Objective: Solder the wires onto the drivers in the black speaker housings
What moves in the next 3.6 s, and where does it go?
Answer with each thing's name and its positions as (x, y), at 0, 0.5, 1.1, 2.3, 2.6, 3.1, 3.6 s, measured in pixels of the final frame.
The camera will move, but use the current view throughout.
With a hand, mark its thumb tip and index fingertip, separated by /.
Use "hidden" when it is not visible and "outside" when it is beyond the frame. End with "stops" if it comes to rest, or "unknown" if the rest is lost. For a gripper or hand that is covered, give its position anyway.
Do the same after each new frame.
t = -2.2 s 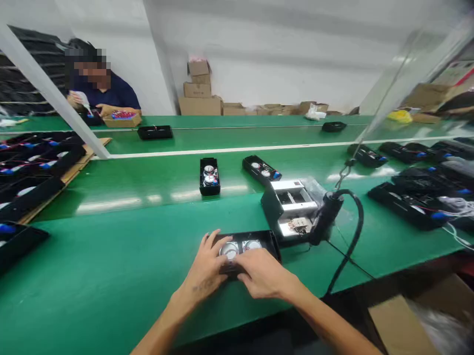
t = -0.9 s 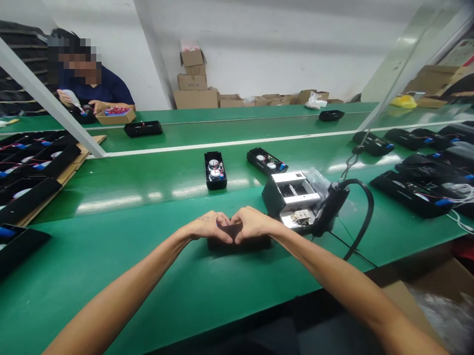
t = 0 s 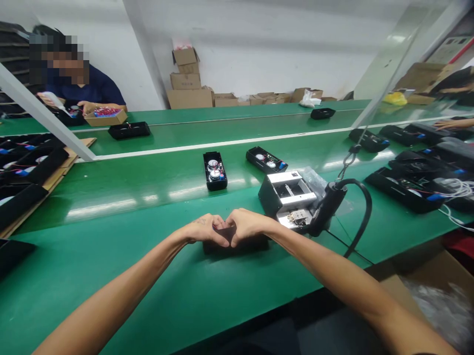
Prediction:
black electric screwdriver: (327, 208) (327, 208) (329, 216) (320, 236) (311, 233) (303, 249) (360, 202)
black speaker housing: (236, 239) (235, 240) (242, 251) (246, 252) (245, 251) (245, 252) (245, 248)
left hand: (228, 245)/(219, 239) (230, 257)/(221, 249) (220, 268)/(226, 268) (226, 269)/(232, 269) (227, 269)/(233, 269) (227, 271)/(233, 271) (232, 264)/(231, 266)
right hand: (232, 249)/(234, 238) (235, 259)/(232, 250) (310, 210)/(317, 207) (283, 236)/(289, 225) (277, 234)/(282, 226) (263, 248)/(270, 243) (331, 192)/(340, 191)

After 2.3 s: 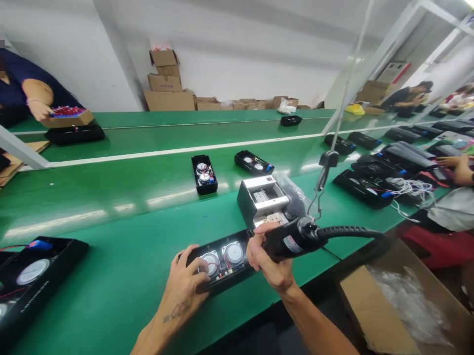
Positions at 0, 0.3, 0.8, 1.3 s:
black electric screwdriver: (285, 242) (278, 239) (272, 256) (322, 205)
right hand: (251, 245)/(257, 233) (245, 243)/(251, 234) (233, 259)/(240, 253) (296, 197)/(305, 195)

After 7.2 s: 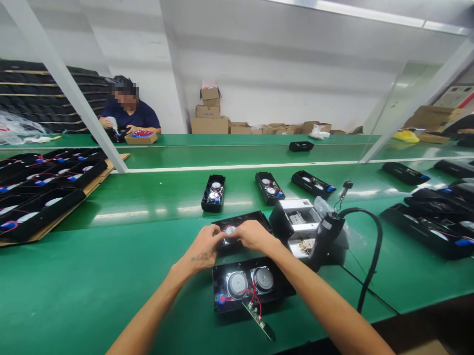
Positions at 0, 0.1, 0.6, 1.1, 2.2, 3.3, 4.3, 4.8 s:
black electric screwdriver: (324, 240) (324, 240) (324, 240) (324, 240) (324, 240) (331, 241) (298, 216) (288, 218)
left hand: (211, 251)/(229, 238) (218, 251)/(229, 238) (229, 251)/(232, 244) (231, 252)/(230, 246) (232, 241)/(224, 235) (225, 255)/(227, 254) stops
right hand: (241, 235)/(229, 238) (242, 234)/(231, 236) (248, 244)/(238, 244) (244, 247)/(233, 243) (235, 241)/(235, 235) (314, 235)/(320, 237) (275, 215)/(280, 211) (264, 218)/(269, 216)

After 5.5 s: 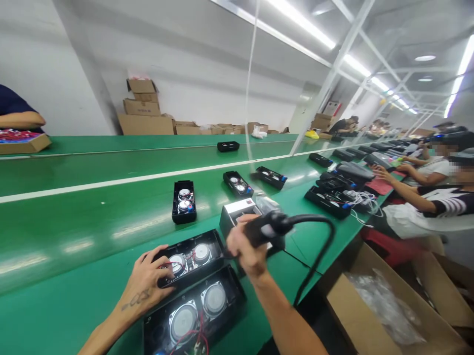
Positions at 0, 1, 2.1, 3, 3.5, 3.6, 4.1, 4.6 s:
black electric screwdriver: (259, 232) (199, 232) (169, 254) (272, 234) stops
black speaker housing: (190, 260) (172, 262) (176, 262) (126, 209) (118, 223) stops
black speaker housing: (196, 316) (196, 316) (196, 316) (196, 316) (197, 317) (196, 315) (205, 307) (205, 301)
left hand: (171, 283)/(171, 282) (177, 286)/(179, 281) (181, 275)/(185, 255) (129, 204)/(122, 199) (148, 343)/(146, 329) outside/(166, 341) outside/(185, 341) (182, 344)/(189, 334)
right hand: (235, 230)/(240, 222) (171, 242)/(181, 231) (135, 269)/(153, 263) (276, 261)/(284, 248) (199, 311)/(203, 297) (195, 322)/(189, 319) (208, 337)/(198, 354) (203, 335)/(192, 336)

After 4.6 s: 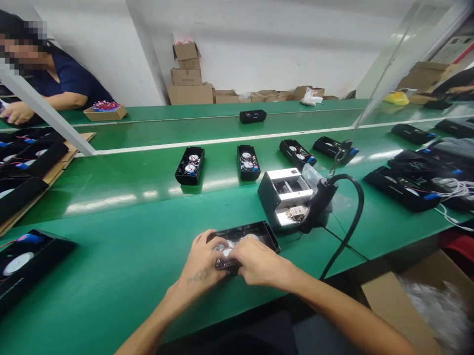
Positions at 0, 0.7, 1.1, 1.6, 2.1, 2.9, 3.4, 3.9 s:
black electric screwdriver: (318, 205) (318, 205) (318, 205) (316, 205) (355, 201) (313, 222) (302, 231) (333, 231)
black speaker housing: (243, 247) (233, 239) (239, 239) (240, 251) (237, 246) stops
left hand: (225, 267)/(231, 263) (225, 249)/(219, 236) (226, 261)/(219, 254) (213, 269)/(222, 268) (221, 261)/(223, 261) (222, 264)/(227, 264) (222, 264)/(226, 264) (221, 261)/(224, 261)
right hand: (242, 267)/(233, 265) (231, 247)/(229, 239) (235, 258)/(230, 251) (301, 211)/(311, 206) (327, 190)/(339, 187) (277, 224)/(285, 210) (266, 233)/(272, 225) (289, 221)/(300, 207)

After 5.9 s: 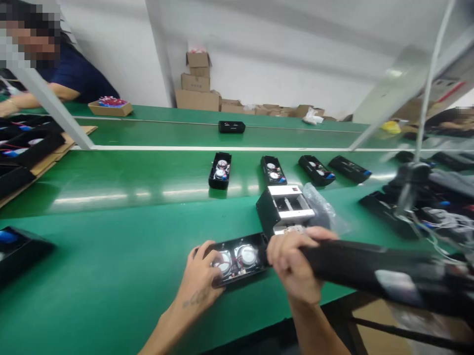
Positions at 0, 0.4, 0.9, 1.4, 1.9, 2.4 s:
black electric screwdriver: hidden (377, 214) (346, 221) (292, 256) (258, 253) (243, 259)
black speaker housing: (237, 259) (234, 261) (234, 259) (230, 264) (224, 263) (221, 262)
left hand: (219, 282)/(221, 282) (214, 277)/(216, 278) (213, 278)/(215, 279) (221, 281)/(226, 278) (222, 279)/(230, 271) (220, 275)/(232, 257)

